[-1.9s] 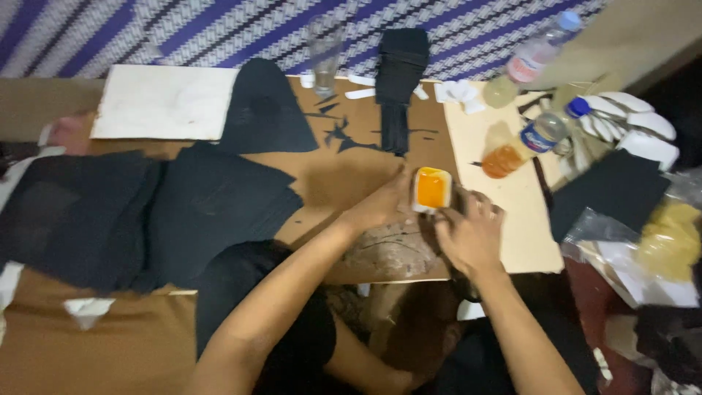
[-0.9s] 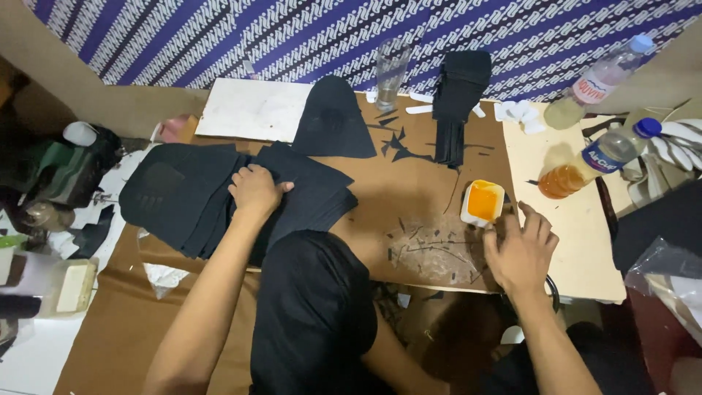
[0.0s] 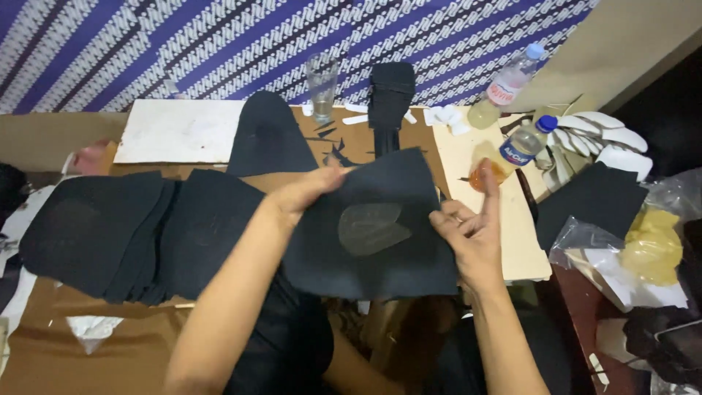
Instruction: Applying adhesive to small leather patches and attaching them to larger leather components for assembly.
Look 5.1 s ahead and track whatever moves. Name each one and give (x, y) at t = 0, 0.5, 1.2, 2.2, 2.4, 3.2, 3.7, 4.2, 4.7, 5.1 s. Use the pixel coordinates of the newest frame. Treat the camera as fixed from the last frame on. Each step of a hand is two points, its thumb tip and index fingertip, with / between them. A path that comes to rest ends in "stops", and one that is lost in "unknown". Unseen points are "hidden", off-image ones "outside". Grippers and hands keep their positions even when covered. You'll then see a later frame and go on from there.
black leather shoe upper with glossy patch: (371, 230) (405, 179) (373, 175) (371, 176) (369, 175) (341, 159) (345, 151) (353, 153) (356, 157) (376, 180)
left hand: (355, 175)/(361, 167) (396, 198)/(391, 184) (369, 209)/(378, 195) (365, 205)/(376, 189) (363, 204)/(375, 189) (343, 184)/(338, 176) (333, 169)/(343, 165) (345, 185)/(349, 171) (361, 200)/(359, 174) (376, 223)/(374, 197)
right hand: (439, 214)/(492, 167) (459, 190)/(537, 163) (394, 228)/(391, 209) (393, 235)/(387, 215) (393, 239)/(385, 216) (438, 207)/(445, 187) (417, 219)/(417, 217) (421, 229)/(425, 231) (425, 230)/(431, 238) (403, 229)/(396, 208)

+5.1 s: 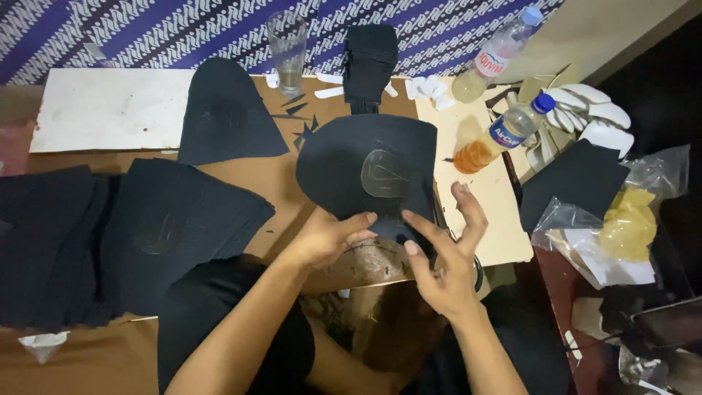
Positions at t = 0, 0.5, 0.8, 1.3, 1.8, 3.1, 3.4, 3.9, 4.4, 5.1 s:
left hand: (370, 220)/(365, 187) (385, 227)/(377, 192) (380, 228)/(372, 193) (379, 222)/(373, 191) (380, 219)/(375, 193) (376, 230)/(370, 195) (368, 228)/(376, 211) (372, 236)/(366, 195) stops
right hand: (410, 237)/(403, 215) (406, 237)/(397, 218) (403, 236)/(393, 216) (404, 242)/(392, 224) (417, 252)/(405, 238) (399, 240)/(391, 220) (432, 266)/(437, 249) (397, 245)/(387, 213) (389, 243)/(382, 210) (385, 248)/(381, 210)

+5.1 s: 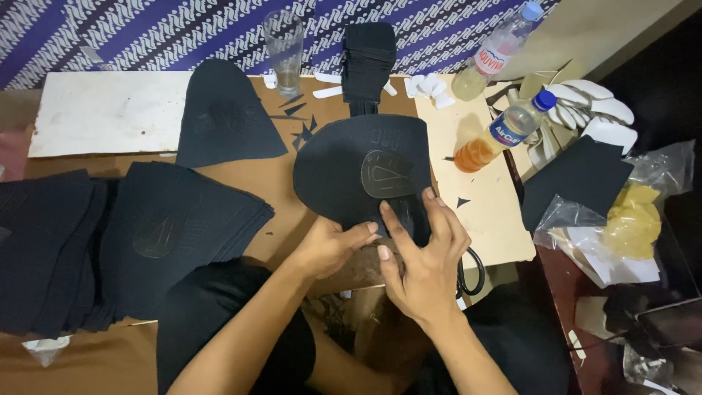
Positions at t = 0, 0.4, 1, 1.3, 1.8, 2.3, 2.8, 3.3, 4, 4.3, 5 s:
black leather shoe upper with glossy patch: (369, 173) (367, 173) (367, 173) (368, 172) (369, 172) (365, 166) (367, 171) (366, 170) (327, 138) (344, 149) (352, 154)
left hand: (374, 230)/(367, 194) (369, 228)/(374, 220) (369, 229)/(377, 220) (370, 229)/(376, 229) (370, 227)/(375, 225) (362, 228)/(359, 202) (363, 230)/(358, 199) (366, 226)/(373, 210) (307, 160)/(342, 157) (331, 177)/(337, 155) (351, 193)/(342, 155)
right hand: (381, 246)/(377, 209) (386, 251)/(386, 216) (383, 250)/(388, 211) (386, 250)/(388, 212) (389, 252)/(385, 218) (448, 237)/(453, 217) (389, 242)/(376, 205) (397, 255)/(388, 231) (418, 209)/(411, 195) (412, 208)/(412, 201) (453, 221)/(457, 214)

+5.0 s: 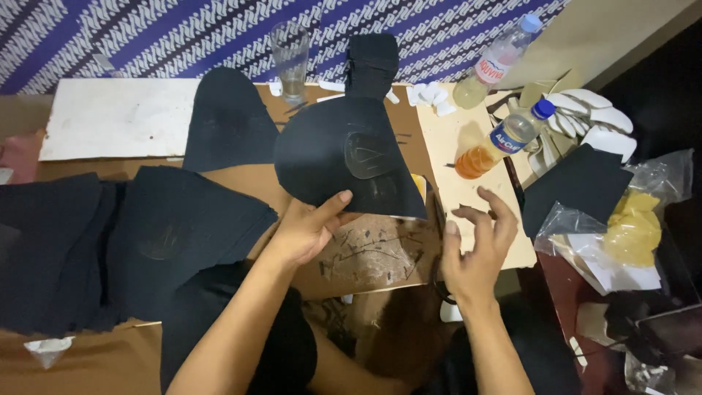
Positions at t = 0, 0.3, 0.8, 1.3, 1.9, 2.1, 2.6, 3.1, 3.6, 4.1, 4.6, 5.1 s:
black leather shoe upper with glossy patch: (351, 157) (363, 170) (366, 176) (367, 177) (366, 169) (369, 162) (384, 160) (381, 217) (312, 129) (306, 127) (330, 136) (374, 167)
left hand: (350, 195)/(341, 158) (361, 217)/(353, 186) (368, 218)/(356, 182) (365, 220)/(357, 187) (362, 212)/(354, 174) (363, 208)/(357, 173) (371, 213)/(397, 212) (338, 195)/(358, 185) (265, 146)/(291, 130) (269, 147)/(302, 131) (298, 155)/(313, 136) (343, 187)/(350, 175)
right hand: (450, 222)/(453, 215) (394, 240)/(382, 213) (389, 240)/(377, 211) (391, 241)/(378, 215) (454, 226)/(506, 199) (438, 218)/(460, 189) (459, 223)/(509, 177) (441, 219)/(501, 156) (398, 209)/(409, 197) (408, 218)/(414, 214) (410, 222)/(419, 214) (442, 238)/(460, 215)

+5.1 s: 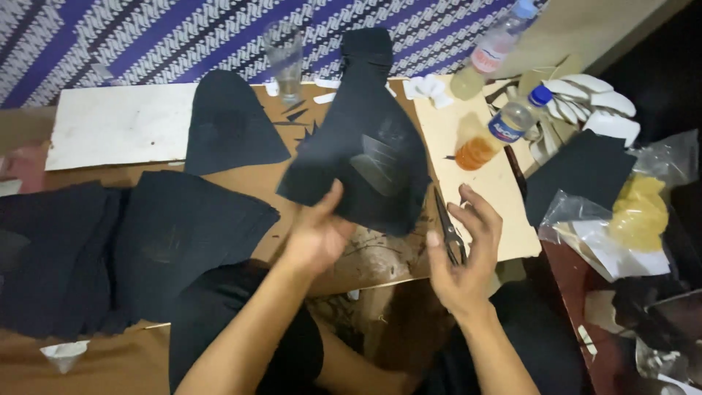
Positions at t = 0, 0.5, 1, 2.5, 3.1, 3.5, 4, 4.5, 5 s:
black leather shoe upper with glossy patch: (364, 159) (379, 164) (383, 163) (375, 160) (371, 160) (366, 161) (320, 155) (320, 152) (312, 145)
left hand: (333, 182)/(341, 169) (350, 204)/(365, 202) (351, 209)/(361, 208) (347, 219)/(362, 214) (345, 213)/(363, 225) (343, 208)/(355, 229) (279, 163)/(295, 151) (250, 158)/(306, 140) (247, 157)/(295, 137)
right hand: (433, 229)/(451, 205) (391, 229)/(390, 207) (385, 227)/(391, 203) (385, 223)/(377, 204) (379, 227)/(366, 209) (385, 238)/(375, 220) (424, 189)/(433, 170) (397, 192)/(401, 191) (401, 212)/(411, 207)

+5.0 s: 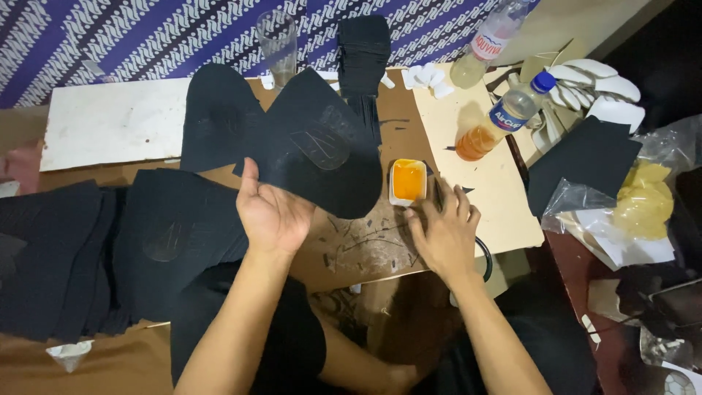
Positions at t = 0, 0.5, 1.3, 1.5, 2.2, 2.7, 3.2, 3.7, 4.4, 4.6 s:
black leather shoe upper with glossy patch: (315, 147) (330, 145) (388, 182) (373, 172) (376, 175) (378, 175) (375, 177) (375, 179) (361, 168) (359, 167)
left hand: (249, 160)/(297, 139) (267, 159)/(317, 143) (381, 224)/(375, 194) (380, 219)/(376, 194) (385, 222)/(381, 192) (384, 226)/(377, 190) (380, 225)/(374, 190) (379, 225)/(374, 190) (377, 222)/(376, 191) (372, 227)/(373, 201)
right hand: (406, 213)/(416, 207) (440, 210)/(464, 173) (459, 184)/(506, 150) (412, 221)/(403, 199) (411, 213)/(397, 195) (412, 213)/(395, 196) (406, 219)/(388, 204) (405, 221)/(388, 206) (418, 214)/(409, 199) (415, 212)/(405, 198)

